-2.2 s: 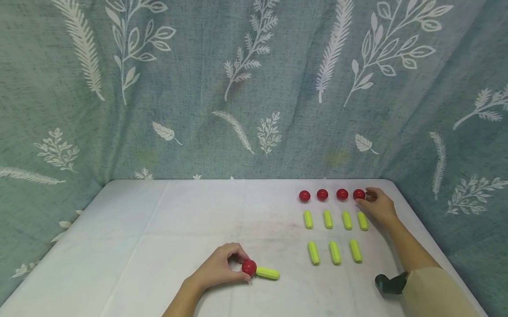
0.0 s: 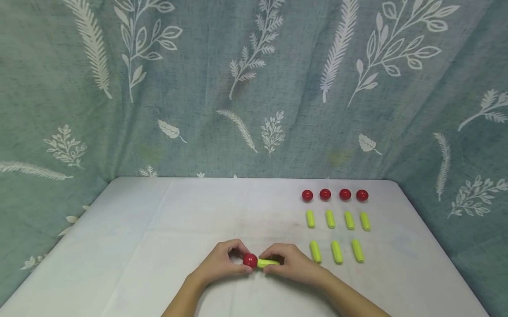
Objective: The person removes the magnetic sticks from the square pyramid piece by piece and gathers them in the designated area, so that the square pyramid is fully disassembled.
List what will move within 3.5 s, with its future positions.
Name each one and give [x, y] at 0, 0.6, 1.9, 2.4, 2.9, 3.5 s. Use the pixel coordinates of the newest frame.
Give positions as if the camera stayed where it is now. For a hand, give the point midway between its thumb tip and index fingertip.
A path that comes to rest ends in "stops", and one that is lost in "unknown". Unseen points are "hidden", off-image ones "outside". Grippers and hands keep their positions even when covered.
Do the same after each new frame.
red magnetic ball: [250, 261] [248, 257] [283, 232] [291, 212] [288, 197] [290, 195]
lime green magnetic stick: [268, 263] [281, 268] [324, 267] [367, 255] [380, 251] [376, 250]
left hand: [242, 262] [239, 258] [275, 233] [283, 211] [280, 196] [281, 193]
right hand: [251, 263] [261, 273] [308, 266] [351, 254] [363, 249] [360, 249]

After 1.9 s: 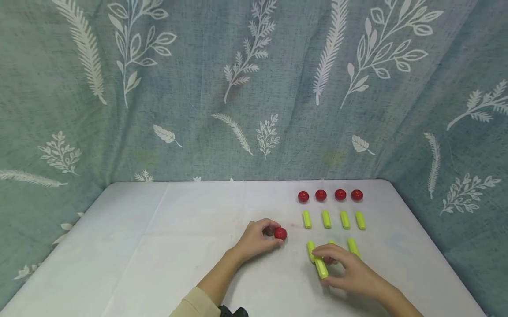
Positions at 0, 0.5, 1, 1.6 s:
red magnetic ball: [280, 233] [288, 213] [284, 198] [286, 197]
lime green magnetic stick: [321, 267] [362, 254] [375, 250] [371, 249]
left hand: [272, 235] [280, 213] [276, 198] [278, 195]
right hand: [306, 266] [347, 253] [359, 248] [356, 248]

